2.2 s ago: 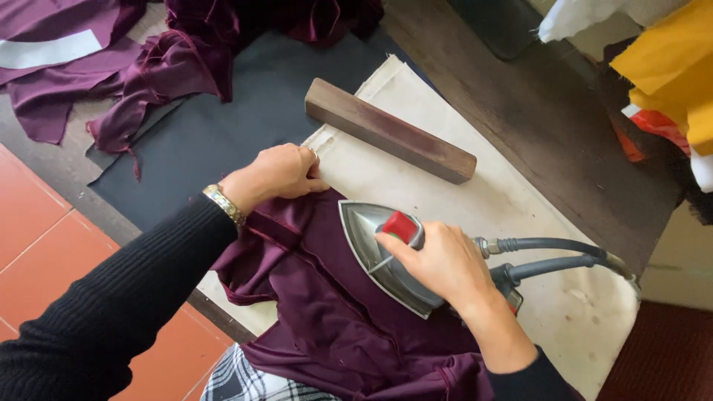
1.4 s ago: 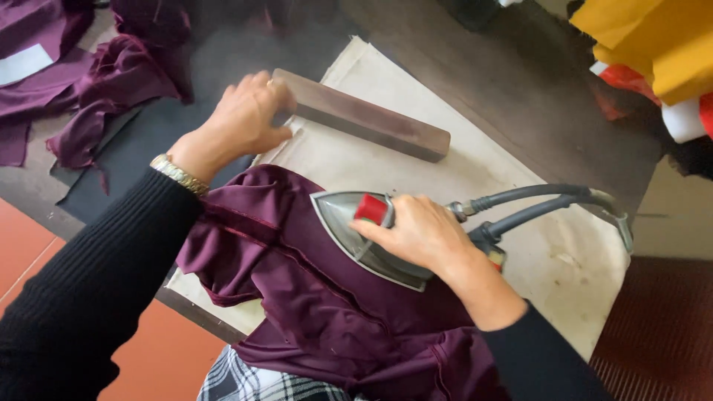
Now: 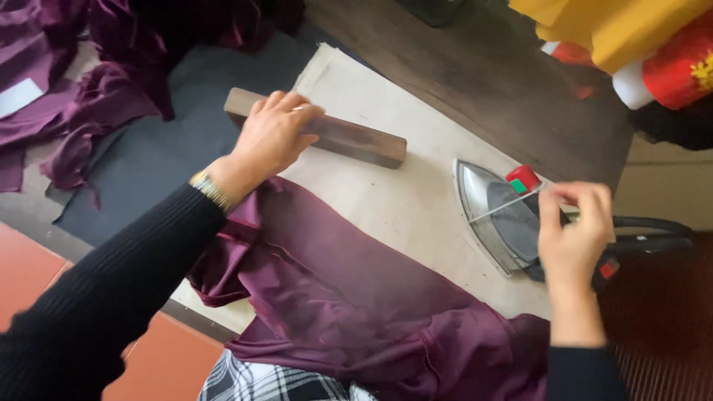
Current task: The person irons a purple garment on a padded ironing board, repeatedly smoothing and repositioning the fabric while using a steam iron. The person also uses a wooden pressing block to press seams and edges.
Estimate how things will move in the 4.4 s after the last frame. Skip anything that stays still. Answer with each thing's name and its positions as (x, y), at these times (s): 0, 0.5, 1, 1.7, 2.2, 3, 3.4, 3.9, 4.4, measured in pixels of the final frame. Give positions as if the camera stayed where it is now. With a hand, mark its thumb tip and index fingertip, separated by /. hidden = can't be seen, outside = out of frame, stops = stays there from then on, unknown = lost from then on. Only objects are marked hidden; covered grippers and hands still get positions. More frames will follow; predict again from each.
purple garment: (351, 301) (333, 296) (344, 305) (364, 322) (363, 326) (356, 310) stops
left hand: (314, 141)/(319, 115) (214, 212)/(205, 202) (296, 267)/(285, 271) (321, 240)/(320, 231) (318, 242)/(311, 244) (349, 212)/(337, 206) (346, 208)/(336, 209) (344, 208)/(340, 202) (337, 209)/(336, 195)
right hand: (540, 193)/(543, 200) (454, 308)/(465, 299) unknown

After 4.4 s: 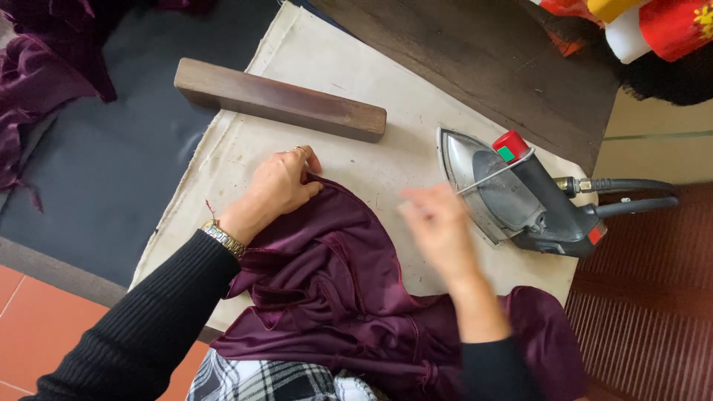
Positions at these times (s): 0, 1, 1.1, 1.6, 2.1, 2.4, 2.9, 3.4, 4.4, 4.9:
steam iron: (515, 193) (515, 193) (515, 193) (512, 193) (442, 254) (443, 250) (419, 220) (393, 191) (366, 166) (358, 167)
left hand: (315, 188)/(314, 173) (339, 202)/(345, 198) (351, 206)/(357, 198) (333, 180)/(326, 173) (328, 192)/(310, 181) (328, 197)/(315, 183) (316, 183)/(308, 172) (299, 183)/(299, 172) (283, 204)/(273, 182) (249, 144)/(240, 109)
right hand: (411, 206)/(404, 194) (445, 180)/(448, 172) (515, 149)/(524, 137) (495, 157)/(510, 183) (420, 261)/(458, 269) (419, 253)/(459, 264) (397, 228)/(435, 234) (385, 198)/(421, 200) (356, 178)/(392, 173) (343, 177)/(381, 169)

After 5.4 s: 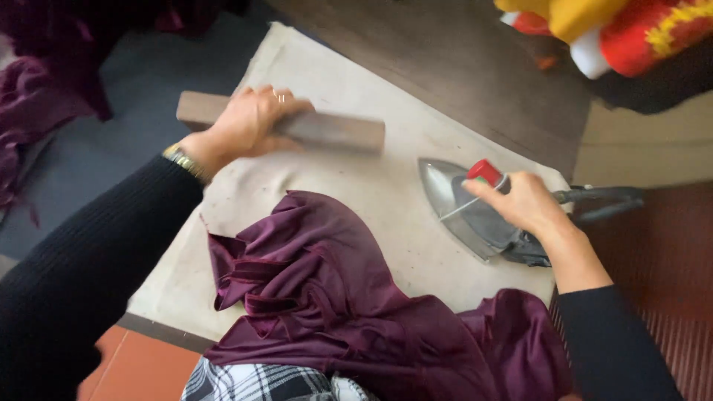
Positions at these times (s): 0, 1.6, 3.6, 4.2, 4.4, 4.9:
steam iron: (490, 214) (505, 209) stops
wooden pressing block: (283, 123) (253, 100) stops
purple garment: (340, 301) (321, 274) (232, 256) (234, 284) (237, 288) (211, 349)
left hand: (301, 152)/(312, 108) (169, 241)/(180, 230) (58, 105)/(76, 91) (23, 135)/(44, 125) (21, 127)/(39, 120) unknown
right hand: (470, 190)/(497, 212) (437, 291)/(439, 278) (453, 361)/(453, 355) outside outside outside

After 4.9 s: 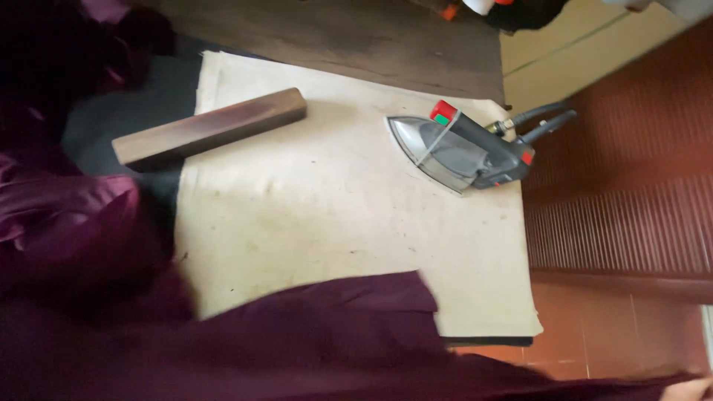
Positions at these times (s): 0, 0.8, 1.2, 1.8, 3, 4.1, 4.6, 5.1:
steam iron: (457, 148) (457, 148) (457, 148) (457, 148) (457, 148) (470, 238) (455, 236) (399, 226)
purple garment: (256, 345) (281, 275) (282, 287) (300, 274) (280, 281) (280, 281) (272, 278) (266, 278)
right hand: (641, 342)/(644, 338) (475, 229)/(481, 227) (474, 232)/(476, 229) (496, 225)/(495, 224) (482, 228)/(494, 207) (459, 241)/(478, 238) (442, 240)/(471, 238) (381, 231)/(413, 232)

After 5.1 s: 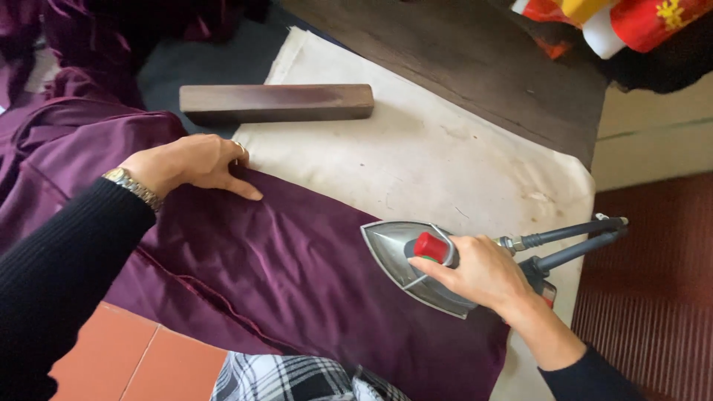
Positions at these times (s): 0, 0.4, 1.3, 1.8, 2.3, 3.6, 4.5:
steam iron: (437, 265) (390, 244) (300, 198) (464, 282) (550, 259) (539, 190) (539, 190)
wooden pressing block: (276, 104) (276, 104) (276, 104) (282, 106) (329, 209) (347, 126) (347, 126)
purple garment: (278, 267) (273, 265) (289, 276) (289, 276) (289, 276) (293, 263) (342, 303)
left hand: (257, 199)/(240, 172) (244, 184)/(234, 174) (247, 113)/(246, 81) (275, 129)/(270, 88) (314, 228)/(327, 189) (319, 200)/(315, 186) (326, 240)/(328, 232)
right hand: (415, 265)/(451, 278) (364, 240)/(403, 252) (238, 185)/(292, 187) (438, 281)/(473, 289) (539, 231)/(563, 249) (398, 208)/(392, 202) (639, 363)/(634, 363)

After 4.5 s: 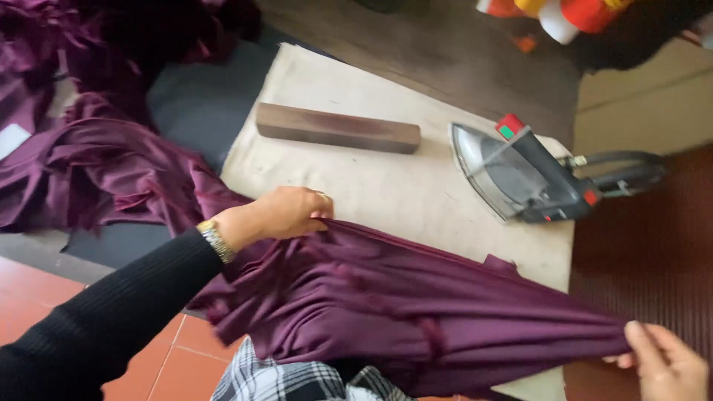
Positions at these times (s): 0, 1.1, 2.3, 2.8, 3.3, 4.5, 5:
steam iron: (519, 173) (519, 173) (519, 173) (518, 172) (477, 243) (293, 192) (414, 230)
purple garment: (345, 295) (370, 302) (354, 275) (348, 273) (323, 264) (296, 267) (296, 267)
left hand: (323, 231)/(324, 223) (252, 207)/(256, 204) (257, 187)/(243, 186) (254, 183)/(243, 188) (257, 183)/(243, 185) (204, 150)/(189, 147) (267, 143)/(259, 128)
right hand: (632, 325)/(628, 326) (700, 373)/(696, 351) (552, 267)/(553, 268) (511, 146)/(515, 158) (460, 230)/(477, 238) (244, 179)/(288, 179) (386, 227)/(417, 234)

